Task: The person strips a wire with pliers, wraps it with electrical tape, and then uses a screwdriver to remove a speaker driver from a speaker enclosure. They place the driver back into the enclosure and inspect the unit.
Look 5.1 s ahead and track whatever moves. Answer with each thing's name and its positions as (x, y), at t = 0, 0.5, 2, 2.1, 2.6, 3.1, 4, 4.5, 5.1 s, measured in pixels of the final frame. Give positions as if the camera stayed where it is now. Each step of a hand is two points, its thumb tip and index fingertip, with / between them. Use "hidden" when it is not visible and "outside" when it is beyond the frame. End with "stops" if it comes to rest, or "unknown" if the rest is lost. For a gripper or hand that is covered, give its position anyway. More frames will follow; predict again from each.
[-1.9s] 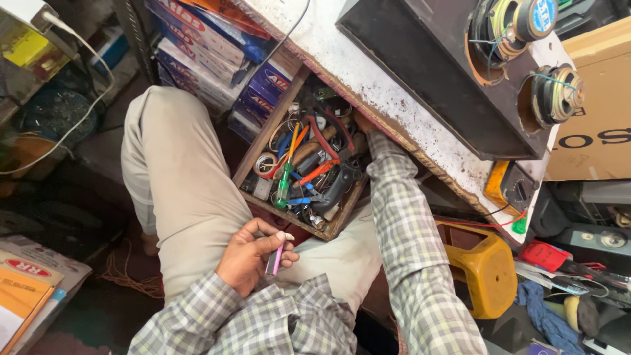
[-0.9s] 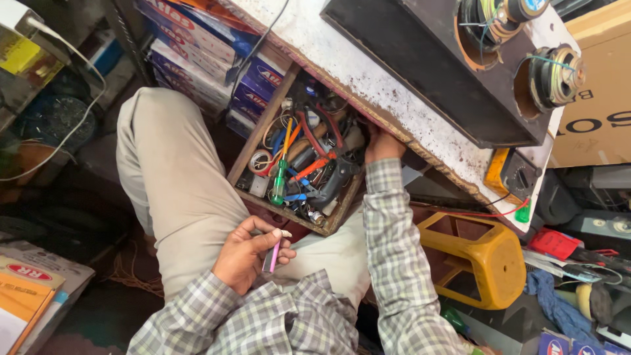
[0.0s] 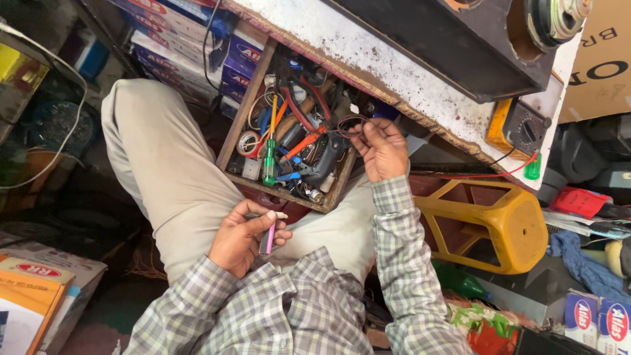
wooden tool drawer: (294, 133) (294, 133) (300, 127) (299, 125) (296, 81) (301, 85) stops
pink and black lighter: (268, 238) (269, 241) (256, 246) (253, 248) (230, 241) (167, 261) (263, 166) (261, 165) (256, 164)
white RCA plug with short black cable: (280, 216) (282, 217) (261, 225) (257, 225) (241, 209) (211, 195) stops
thin wire (red-black pair, then black strand): (352, 125) (346, 129) (278, 190) (275, 187) (296, 168) (320, 147) (288, 154) (283, 154) (287, 146)
blue-handled cutting pliers: (292, 175) (292, 175) (292, 175) (292, 175) (292, 175) (292, 175) (292, 175) (313, 100) (365, 150)
left hand: (270, 213)/(268, 213) (272, 216)/(270, 215) (263, 224)/(258, 220) (259, 224)/(255, 220) (235, 217)/(233, 214) (174, 233)/(172, 231) (282, 154)/(268, 130) (278, 150)/(274, 139) (278, 148)/(273, 140)
right hand: (369, 125)/(370, 122) (365, 130)/(367, 126) (277, 199)/(278, 187) (277, 194)/(279, 184) (299, 125)/(304, 110) (318, 131)/(319, 123) (305, 152)/(301, 145) (328, 69)/(331, 75) (399, 136)/(392, 134)

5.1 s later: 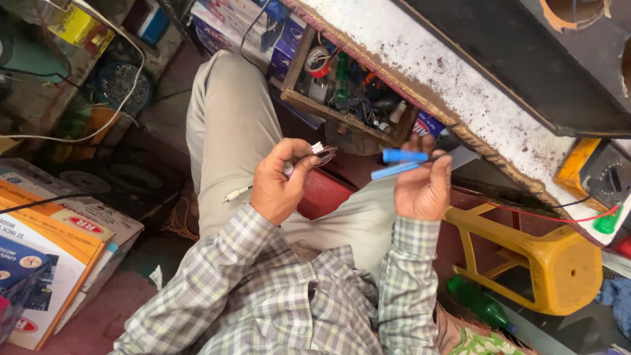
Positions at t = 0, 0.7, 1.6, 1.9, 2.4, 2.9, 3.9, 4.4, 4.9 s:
pink and black lighter: (288, 170) hidden hidden hidden hidden hidden hidden (293, 201) (285, 205)
thin wire (red-black pair, then black strand): (321, 156) (324, 173) (320, 175) (309, 172) (310, 177) (313, 184) (316, 164) (318, 169) (326, 179)
blue-handled cutting pliers: (406, 162) (348, 186) (350, 186) (351, 187) (337, 191) (336, 194) (353, 176) (353, 178) (371, 175)
left hand: (312, 157)/(309, 148) (315, 162)/(321, 159) (332, 182)/(327, 180) (318, 177)/(316, 174) (324, 186)/(318, 179) (323, 189)/(317, 180) (307, 156)/(306, 160) (304, 159)/(305, 169) (304, 165)/(312, 162)
right hand: (446, 161)/(439, 157) (351, 165)/(340, 146) (349, 161)/(344, 160) (343, 186)/(340, 163) (325, 194)/(325, 176) (324, 197)/(326, 177) (332, 171)/(333, 170) (332, 172)/(334, 172) (348, 172)/(350, 169)

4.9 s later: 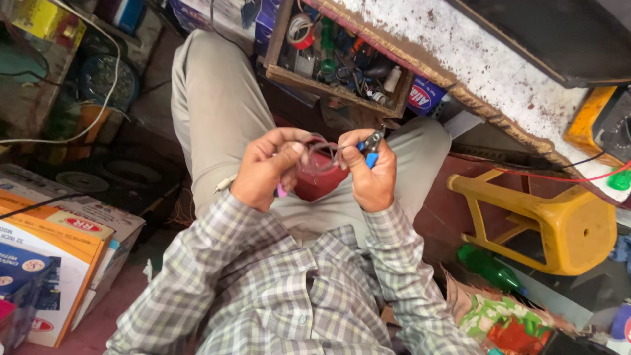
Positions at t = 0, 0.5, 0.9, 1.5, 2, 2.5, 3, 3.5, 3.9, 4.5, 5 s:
pink and black lighter: (281, 187) (272, 177) (265, 168) (253, 154) (260, 152) (268, 149) (277, 146) (281, 160) (153, 145) (22, 137) (127, 117)
thin wire (red-black pair, then black strand): (321, 157) (321, 161) (317, 144) (299, 145) (300, 134) (292, 128) (318, 152) (319, 143) (200, 122) (112, 136) (178, 157)
thin red wire strand: hidden hidden hidden hidden hidden hidden hidden hidden (407, 134) (453, 192) (368, 226)
blue-handled cutting pliers: (371, 149) (365, 157) (381, 144) (358, 162) (427, 159) (372, 157) (365, 139) (363, 144) (562, 208) (567, 235) (507, 209)
left hand: (297, 144)/(306, 140) (308, 155)/(316, 148) (294, 135)/(298, 125) (270, 128)/(263, 135) (188, 108)/(184, 115) (284, 138)/(286, 130) (301, 147)/(297, 145) (302, 145)/(301, 141) (128, 96)/(115, 103) (38, 111)/(65, 128) (47, 66)/(41, 74)
right hand: (344, 148)/(346, 144) (338, 154)/(341, 154) (364, 140)/(365, 135) (342, 167)/(336, 159) (409, 152)/(411, 153) (352, 147)/(353, 130) (336, 134)/(337, 136) (335, 138)/(337, 140) (558, 184)/(556, 188) (581, 214)/(574, 216) (487, 202)/(497, 204)

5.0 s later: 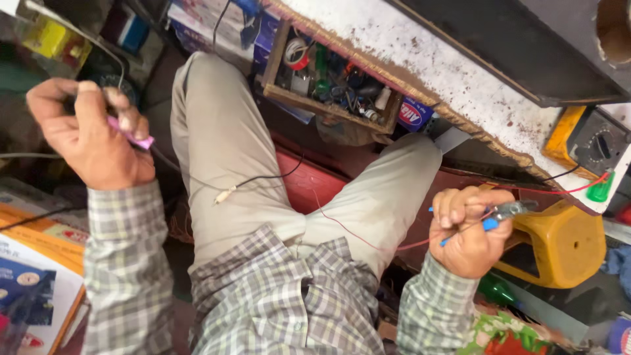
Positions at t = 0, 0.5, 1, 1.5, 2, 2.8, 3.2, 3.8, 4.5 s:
wooden tool drawer: (333, 79) (333, 79) (333, 79) (333, 79) (328, 76) (311, 47) (321, 54) stops
pink and black lighter: (130, 132) (110, 159) (90, 186) (117, 185) (102, 185) (150, 201) hidden hidden hidden
thin wire (red-black pair, then black strand): (177, 170) (148, 185) (117, 201) (129, 163) (115, 139) (147, 149) (218, 153) (181, 148) (188, 142)
blue-handled cutting pliers: (490, 219) (531, 233) (369, 120) (377, 127) (385, 134) (336, 107) (276, 163) (270, 174) (272, 184)
left hand: (58, 85)/(52, 92) outside (48, 136)/(31, 143) (93, 136)/(88, 144) (84, 143)/(75, 154) (178, 169)/(174, 162) (226, 166)/(230, 158) (234, 179)/(240, 166) (260, 156)/(263, 152)
right hand: (472, 213)/(480, 214) (507, 219)/(519, 223) (368, 67)/(365, 69) outside (363, 118)/(383, 118) (318, 93)/(326, 80) (256, 171)/(247, 158) (253, 176)/(253, 166) (271, 182)/(254, 161)

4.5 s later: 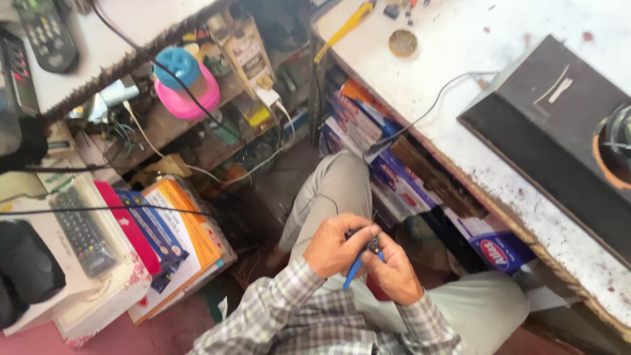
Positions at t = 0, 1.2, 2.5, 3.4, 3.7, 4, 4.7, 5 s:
pink and black lighter: hidden hidden hidden (261, 206) (334, 222) (352, 247) (386, 228) hidden
thin wire (red-black pair, then black strand): (327, 202) (345, 195) (378, 253) (330, 209) (380, 227) (391, 240) (403, 249) (419, 236)
blue-handled cutting pliers: (365, 258) (401, 238) (418, 240) (411, 255) (393, 267) (418, 276) (419, 277) (429, 270)
left hand: (372, 230)/(373, 229) (391, 231)/(402, 216) (368, 193)/(362, 198) (250, 159)/(254, 175) (360, 220)/(362, 218) (380, 221)/(391, 214) (409, 234)/(405, 239) (412, 238)/(411, 244)
right hand: (366, 255)/(357, 235) (394, 228)/(398, 228) (434, 223)/(429, 228) (390, 240)/(399, 235) (376, 252)/(378, 261) (409, 263)/(399, 281) (425, 255)/(417, 254) (423, 255)/(422, 242)

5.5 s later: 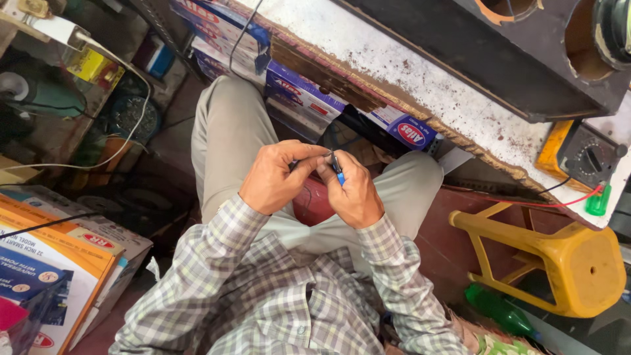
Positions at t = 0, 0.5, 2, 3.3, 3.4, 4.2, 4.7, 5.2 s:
pink and black lighter: hidden hidden (217, 171) (227, 201) (227, 201) (233, 206) (236, 208) (235, 191)
white RCA plug with short black cable: (248, 207) (248, 207) (248, 207) (199, 183) (206, 183) (213, 172) (218, 174) (232, 169)
thin wire (red-black pair, then black strand): (317, 163) (319, 147) (315, 183) (287, 224) (288, 223) (290, 217) (278, 218) (282, 211)
blue-handled cutting pliers: (336, 169) (350, 163) hidden hidden hidden hidden hidden hidden
left hand: (316, 160)/(325, 151) (311, 154)/(316, 146) (220, 161)/(217, 134) (235, 202)/(225, 175) (237, 203)/(227, 177) (233, 186)/(227, 183) (239, 189)/(234, 188) (242, 183)/(235, 166)
right hand: (321, 163)/(330, 165) (333, 156)/(337, 157) (299, 155)/(296, 147) (253, 173)/(243, 166) (253, 174)/(244, 168) (264, 184)/(258, 171) (258, 174)/(254, 163) (267, 167)/(262, 160)

